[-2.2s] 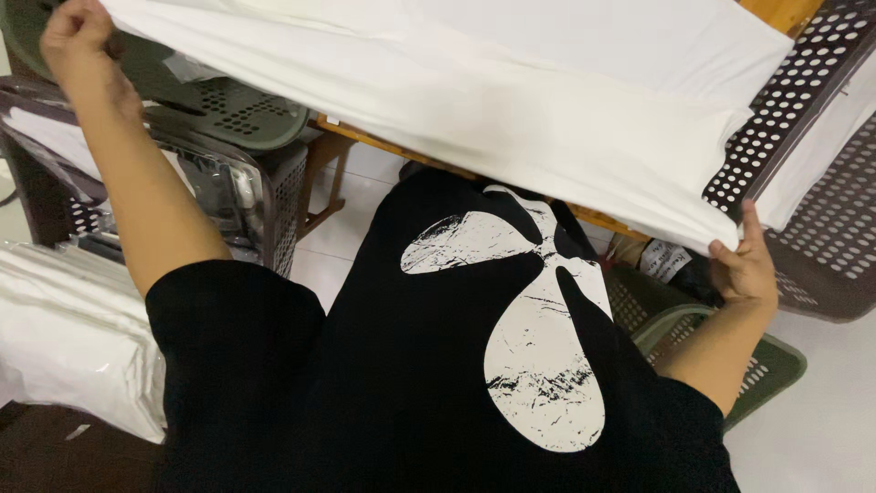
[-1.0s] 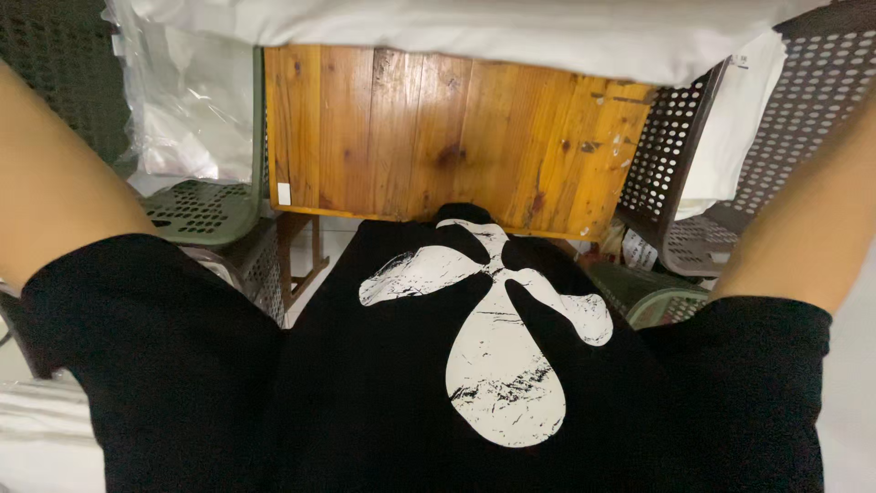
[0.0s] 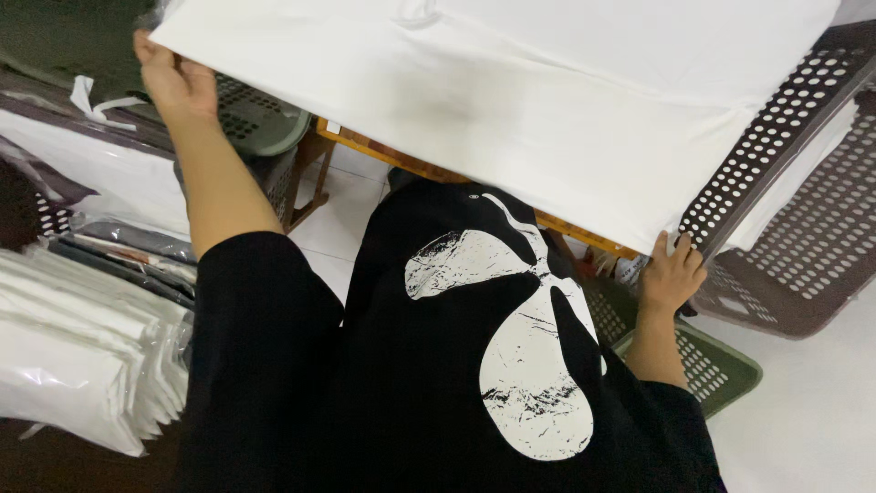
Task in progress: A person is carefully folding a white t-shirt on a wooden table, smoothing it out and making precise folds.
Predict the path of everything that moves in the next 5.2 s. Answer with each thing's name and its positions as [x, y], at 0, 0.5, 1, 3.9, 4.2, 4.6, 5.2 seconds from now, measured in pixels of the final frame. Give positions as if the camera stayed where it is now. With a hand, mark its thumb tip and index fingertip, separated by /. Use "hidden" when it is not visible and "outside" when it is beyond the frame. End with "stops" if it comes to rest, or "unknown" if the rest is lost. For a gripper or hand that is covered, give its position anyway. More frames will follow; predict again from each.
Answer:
white t-shirt: [520, 82] [550, 68] [557, 61] [576, 69] [575, 30] outside outside
left hand: [163, 36]/[146, 32] [215, 17]/[229, 31] [304, 39]/[306, 48] unknown
right hand: [670, 254]/[668, 232] [642, 254]/[669, 229] [638, 224]/[667, 213] [603, 136]/[622, 104] [518, 62]/[533, 27] outside outside

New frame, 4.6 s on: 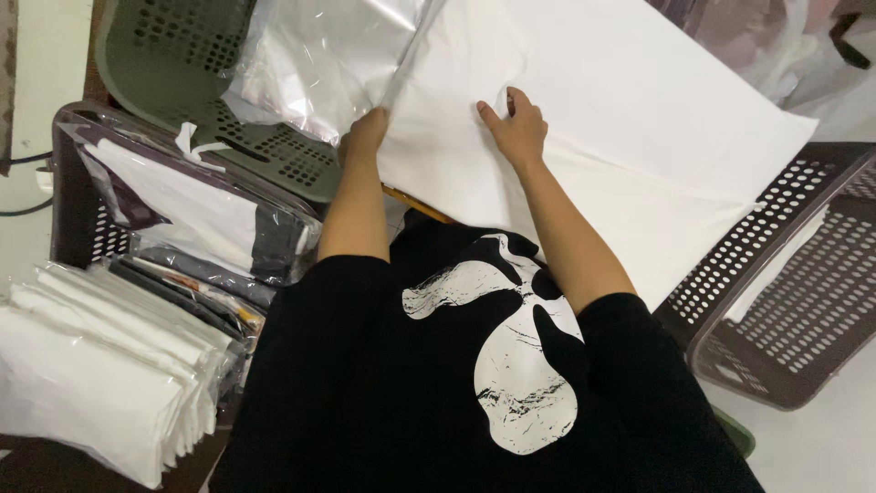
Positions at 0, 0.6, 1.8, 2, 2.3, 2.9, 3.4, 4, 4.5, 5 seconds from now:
white t-shirt: [582, 116] [562, 103] [576, 103] [582, 109] [578, 126] [566, 151] [559, 148] [565, 137] [565, 151] [563, 153]
left hand: [380, 115]/[375, 133] [350, 102]/[332, 104] [321, 76]/[306, 73] [321, 77]/[309, 71] [308, 78]/[292, 74] [243, 80]/[219, 72] [255, 99]/[232, 90] [259, 98]/[235, 92] [255, 102]/[227, 89] [255, 107]/[221, 93]
right hand: [484, 104]/[512, 111] [529, 71]/[530, 62] [559, 83]/[599, 55] [556, 191]/[587, 164] [619, 275]/[645, 261] [680, 316]/[684, 319] [679, 253]/[695, 237] [710, 214]/[716, 207] [754, 238]/[762, 240] [710, 275]/[714, 281]

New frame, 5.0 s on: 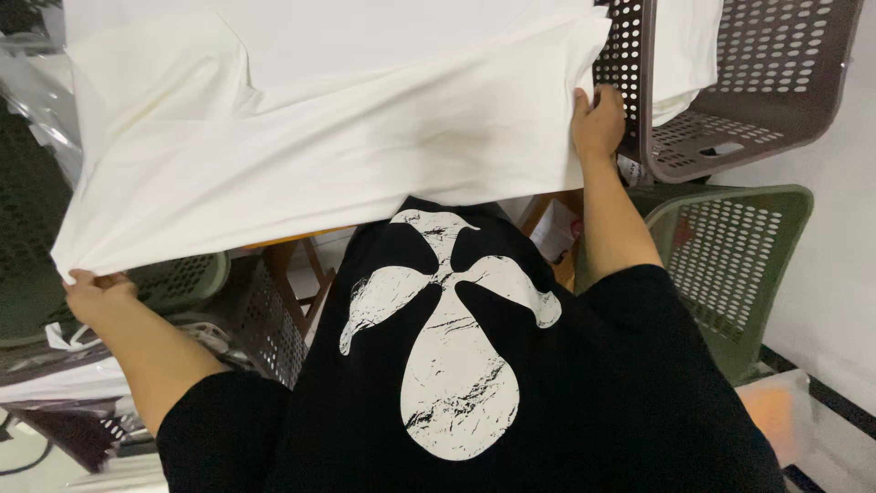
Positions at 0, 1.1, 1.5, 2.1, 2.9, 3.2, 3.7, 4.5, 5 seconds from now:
white t-shirt: [342, 96] [359, 102] [326, 95] [269, 101] [221, 114] [281, 94] [337, 104] [384, 105] [378, 78]
left hand: [88, 271]/[58, 280] [165, 240]/[144, 249] [182, 259]/[155, 271] [189, 267]/[180, 265] [183, 263]/[160, 267] [187, 254]/[163, 263] [161, 269]/[140, 273] [334, 171]/[304, 142] [332, 180]/[305, 154]
right hand: [584, 89]/[595, 90] [553, 154]/[574, 120] [552, 139]/[574, 119] [215, 99]/[177, 51] [147, 43]/outside [314, 215]/[284, 191] [455, 148]/[462, 114] [586, 140]/[591, 120] [599, 138]/[596, 146]

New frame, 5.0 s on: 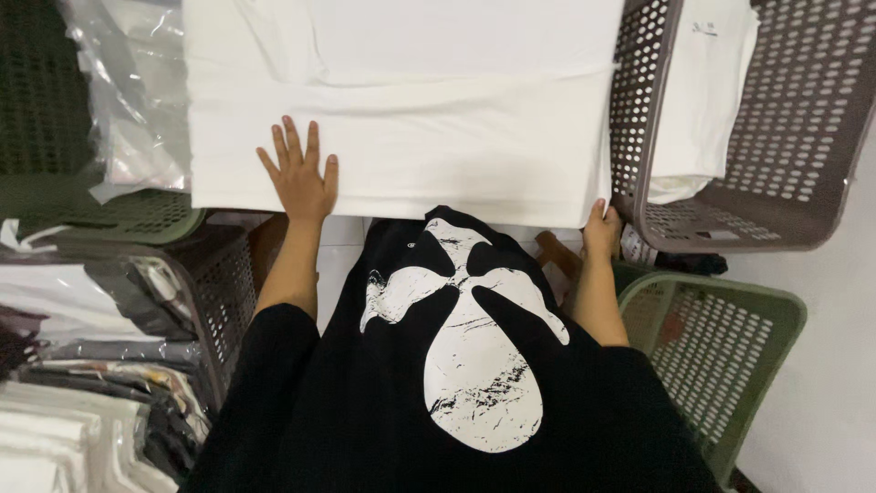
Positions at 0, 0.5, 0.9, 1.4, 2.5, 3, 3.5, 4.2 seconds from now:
white t-shirt: [404, 82] [392, 85] [390, 82] [384, 75] [359, 47] [384, 44] [373, 24] [400, 56]
left hand: [333, 155]/[314, 123] [331, 154]/[313, 123] [336, 159]/[310, 123] [383, 167]/[365, 128] [236, 60]/[215, 36] outside [253, 107]/[244, 96] [308, 116]/[297, 78]
right hand: [600, 198]/[596, 206] [590, 235]/[598, 233] [501, 161]/[518, 128] [563, 147]/[582, 120] [416, 35]/[420, 7] outside [366, 103]/[361, 101] [352, 128]/[355, 84]

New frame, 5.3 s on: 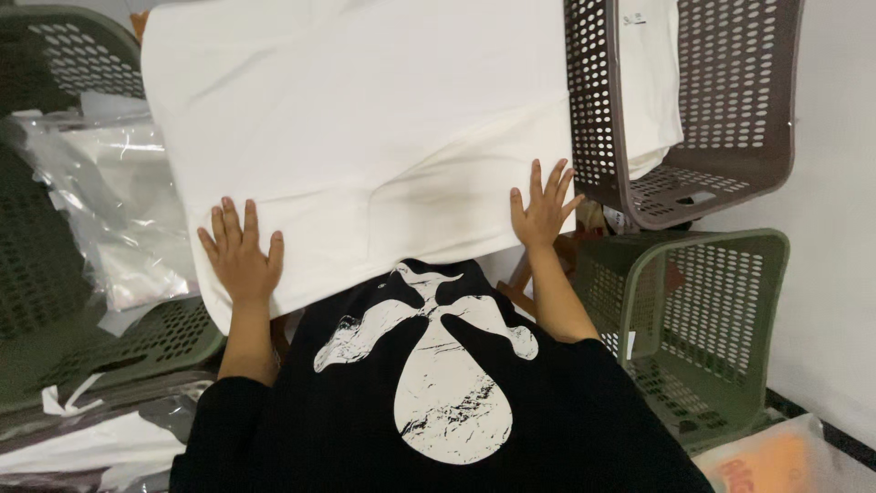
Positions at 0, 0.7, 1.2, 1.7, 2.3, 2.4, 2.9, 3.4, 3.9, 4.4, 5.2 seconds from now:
white t-shirt: [370, 144] [363, 120] [368, 105] [358, 115] [370, 117] [369, 123] [386, 126] [354, 147] [346, 147] [301, 162] [341, 154]
left hand: [279, 233]/[251, 201] [210, 121]/[173, 97] [211, 64]/[187, 38] [131, 43]/[120, 16] [48, 108]/[53, 82] [39, 104]/[42, 88] [261, 188]/[207, 168] [223, 207]/[180, 185] [179, 227]/[170, 233] [83, 245]/[56, 249] [258, 228]/[222, 195]
right hand: [512, 191]/[534, 161] [503, 86]/[513, 53] unknown

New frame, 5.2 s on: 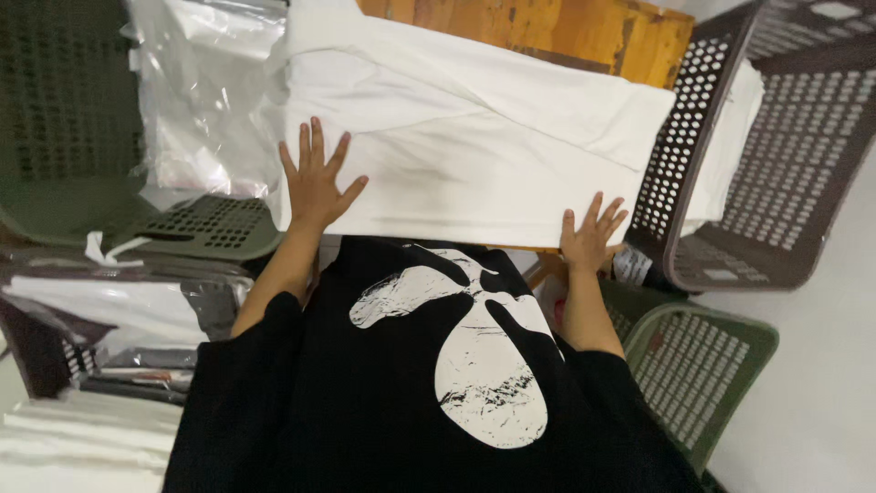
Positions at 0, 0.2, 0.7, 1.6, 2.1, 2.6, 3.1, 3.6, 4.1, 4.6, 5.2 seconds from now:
white t-shirt: [458, 137] [470, 144] [470, 139] [484, 123] [486, 121] [493, 148] [479, 174] [477, 180] [484, 183] [498, 182] [504, 182]
left hand: [363, 177]/[343, 135] [311, 166]/[288, 136] [311, 171]/[285, 142] [297, 55]/[304, 9] [298, 36]/[299, 15] [238, 63]/[255, 49] [259, 190]/[276, 163] [265, 203]/[286, 182] [292, 219]/[293, 220] [373, 207]/[359, 182] [400, 204]/[391, 162]
right hand: [570, 213]/[600, 197] [578, 217]/[610, 198] [580, 205]/[607, 183] [714, 58]/[706, 61] [727, 72]/[717, 68] [745, 105]/[731, 91] [702, 192]/[690, 177] [649, 239]/[640, 231] [633, 251]/[636, 252] [575, 197]/[598, 172] [554, 168]/[584, 142]

